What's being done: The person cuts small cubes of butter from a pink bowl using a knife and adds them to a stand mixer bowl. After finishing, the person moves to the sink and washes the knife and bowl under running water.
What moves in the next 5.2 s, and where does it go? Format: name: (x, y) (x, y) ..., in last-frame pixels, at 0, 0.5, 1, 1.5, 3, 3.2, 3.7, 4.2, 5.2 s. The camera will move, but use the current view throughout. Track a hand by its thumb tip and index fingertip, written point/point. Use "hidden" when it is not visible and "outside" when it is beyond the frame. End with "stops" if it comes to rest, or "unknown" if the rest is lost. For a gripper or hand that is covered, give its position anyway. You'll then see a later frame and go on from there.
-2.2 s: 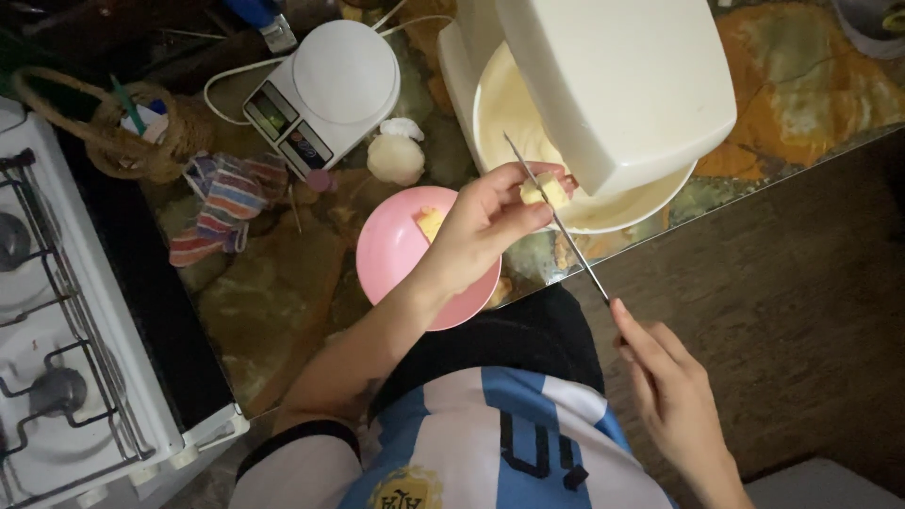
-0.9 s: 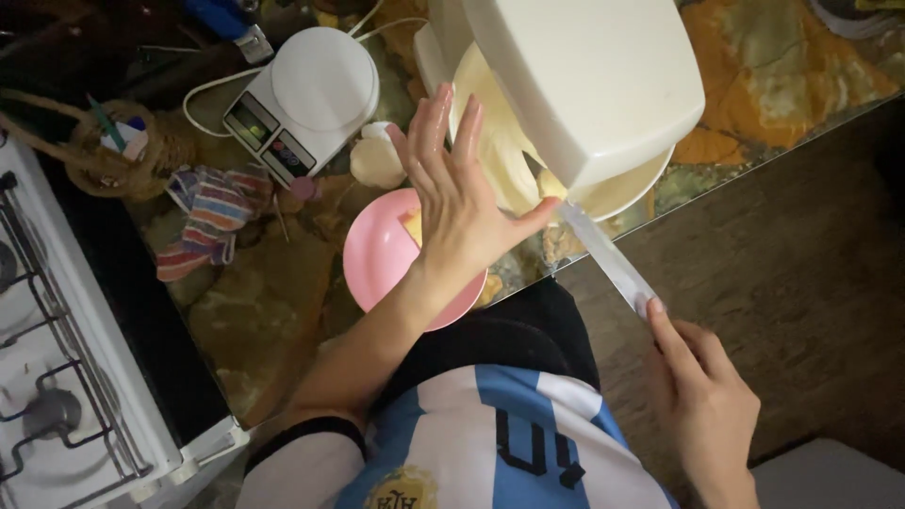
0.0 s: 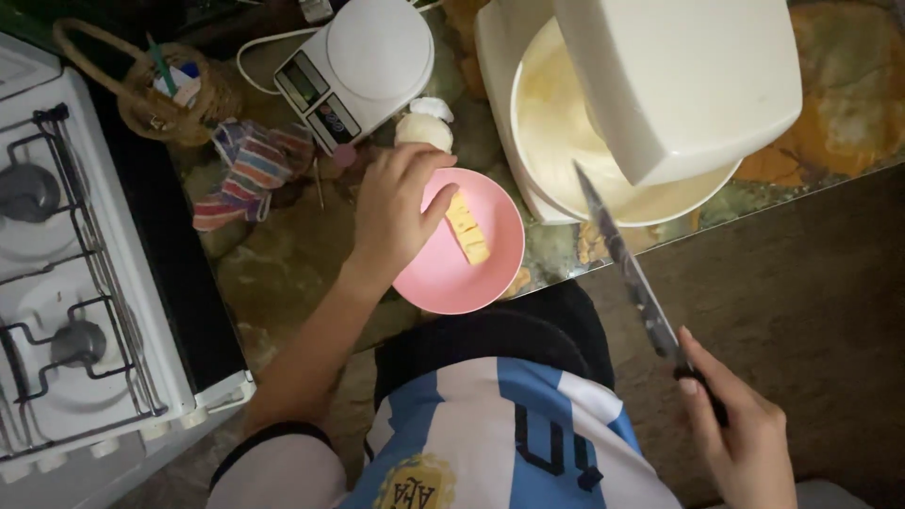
long knife with black handle: (651, 304) (632, 328) (636, 327) (630, 325) (596, 300) (595, 285) (605, 268) (604, 257) (598, 249)
yellow butter chunk: (457, 206) hidden hidden hidden (487, 202) (530, 194) (561, 172) (568, 178) (562, 183)
left hand: (453, 185)/(452, 161) (454, 209)/(462, 212) (446, 207)/(458, 212) (418, 256)/(432, 220) (502, 225)/(507, 199) (538, 223)/(552, 177) (551, 189)/(564, 151) (565, 187)/(580, 158) (563, 194)/(575, 161)
right hand: (689, 387)/(687, 335) (678, 404)/(676, 359) (681, 402)/(677, 358) (673, 396)/(671, 350) (648, 384)/(636, 339) (645, 377)/(634, 330) (643, 369)/(643, 321) (641, 358)/(638, 313) (633, 343)/(628, 295)

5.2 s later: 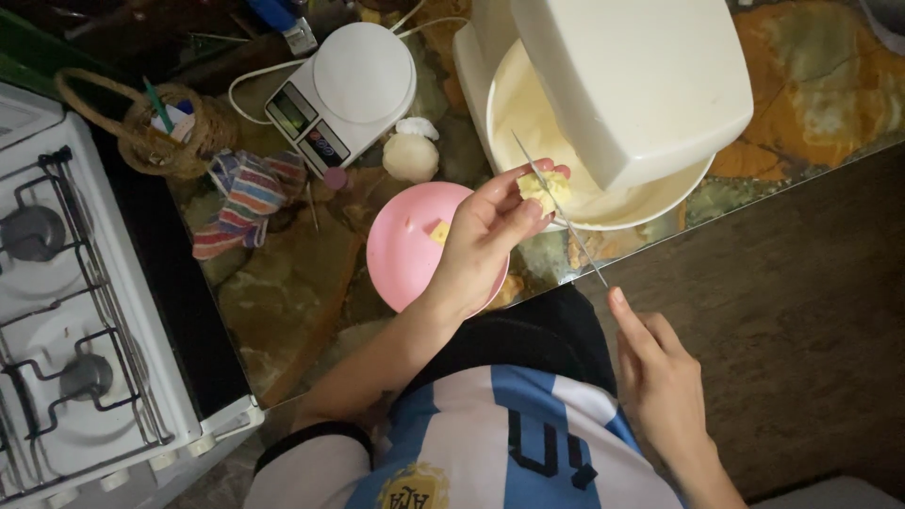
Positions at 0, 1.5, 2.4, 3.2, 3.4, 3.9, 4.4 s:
long knife with black handle: (584, 252) (660, 316) (591, 282) (589, 269) (582, 263) (574, 263) (581, 259)
yellow butter chunk: (539, 191) (479, 199) (530, 195) (544, 195) (537, 193) (525, 196) (522, 191)
left hand: (540, 201)/(550, 169) (473, 206)/(491, 176) (503, 180)/(539, 161) (521, 176)/(559, 158) (513, 177)/(552, 159) (499, 182)/(538, 161) (513, 188)/(544, 160)
right hand: (625, 342)/(615, 295) (719, 415)/(705, 365) (636, 371)/(622, 323) (626, 361)/(622, 313) (620, 355)/(616, 310) (613, 351)/(606, 304) (627, 355)/(606, 301)

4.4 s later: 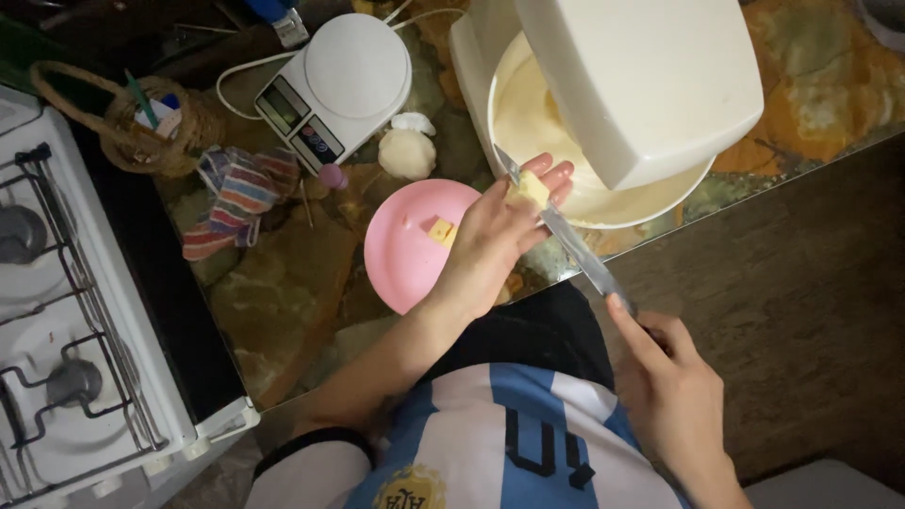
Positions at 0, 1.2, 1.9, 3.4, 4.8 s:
long knife with black handle: (585, 260) (726, 345) (724, 341) (710, 332) (648, 268)
yellow butter chunk: (527, 192) (673, 276) (672, 277) (665, 267) (576, 198)
left hand: (521, 192)/(550, 161) (592, 275)/(556, 215) (568, 274)/(566, 247) (582, 266)/(592, 252) (596, 214)/(551, 203)
right hand: (633, 355)/(612, 302) (768, 431)/(773, 395) (767, 424)/(768, 385) (746, 406)/(746, 375) (701, 347)/(683, 304)

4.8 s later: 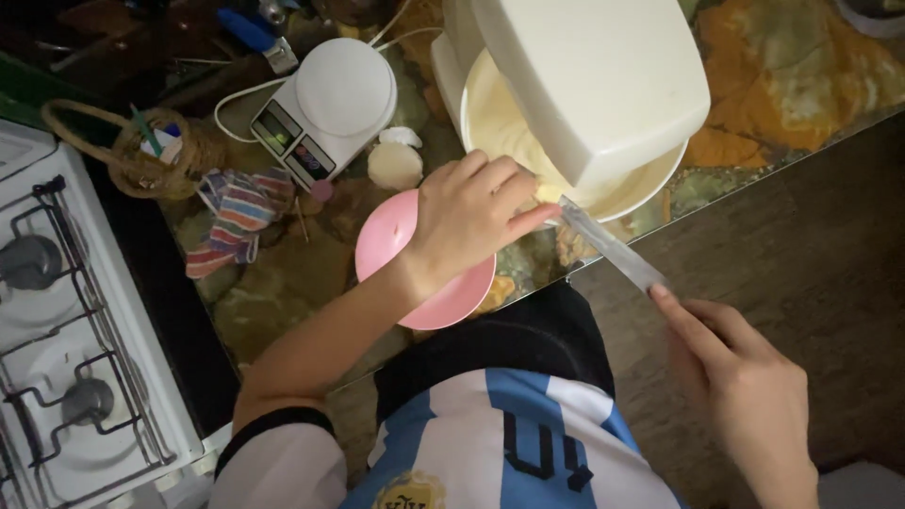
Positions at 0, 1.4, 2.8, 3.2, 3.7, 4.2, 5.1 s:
long knife with black handle: (624, 259) (659, 303) (624, 324) (619, 318) (625, 328) (622, 326) (629, 320)
yellow butter chunk: (547, 192) (492, 159) hidden hidden hidden hidden hidden
left hand: (565, 206)/(522, 198) (503, 156)/(511, 147) (453, 267)/(467, 242) (449, 260)/(458, 249) (493, 188)/(493, 156) (444, 274)/(468, 246) (457, 283)/(472, 263)
right hand: (680, 333)/(658, 291) (721, 394)/(710, 350) (682, 390)/(664, 356) (678, 384)/(661, 348) (682, 398)/(668, 363) (681, 394)/(666, 359) (686, 389)/(672, 352)

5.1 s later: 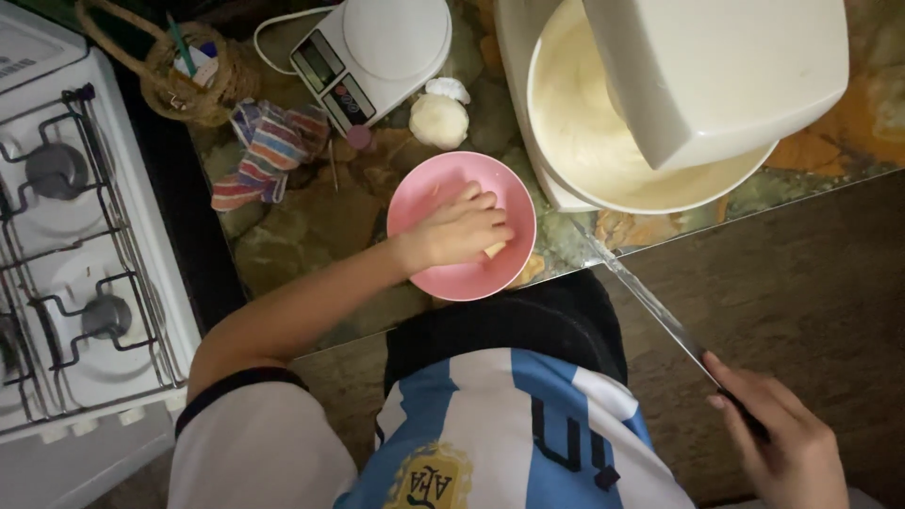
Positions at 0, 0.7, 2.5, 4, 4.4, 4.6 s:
long knife with black handle: (667, 322) (677, 331) (874, 211) (676, 218) (683, 215) (686, 213)
small yellow butter cube: (483, 216) (483, 216) (451, 211) (595, 220) (619, 210) (628, 208)
left hand: (484, 256)/(503, 237) (573, 177)/(568, 118) (470, 209)/(456, 193) (592, 224)/(586, 206) (624, 218)/(630, 204) (618, 209)/(625, 192)
right hand: (717, 402)/(709, 362) (724, 410)/(715, 370) outside (803, 232)/(738, 214) (797, 240)/(739, 215) (829, 248)/(743, 214)

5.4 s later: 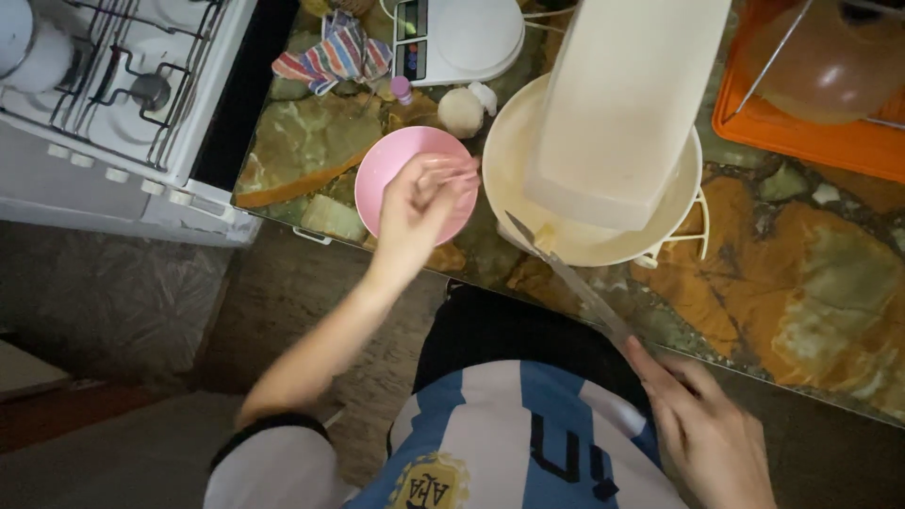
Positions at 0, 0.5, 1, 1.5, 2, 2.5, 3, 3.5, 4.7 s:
long knife with black handle: (598, 308) (617, 320) (627, 348) (616, 347) (547, 302) (541, 275) (554, 268) (598, 301) (723, 350)
small yellow butter cube: (441, 199) (441, 199) (441, 199) (444, 201) (463, 220) (509, 235) (524, 237) (569, 262) hidden
left hand: (466, 183)/(468, 166) (552, 262)/(531, 237) (456, 173)/(448, 157) (439, 211)/(445, 189) (462, 242)/(474, 220) (505, 263)/(516, 226) (519, 258)/(530, 245) (517, 217)/(498, 154) (409, 173)/(389, 141)
right hand: (655, 391)/(633, 341) (678, 399)/(638, 344) (753, 458)/(668, 375) (702, 425)/(661, 373) (627, 381)/(599, 342) (610, 353)/(583, 306) (624, 345)/(593, 301) (660, 365)/(636, 329) (787, 429)/(798, 372)

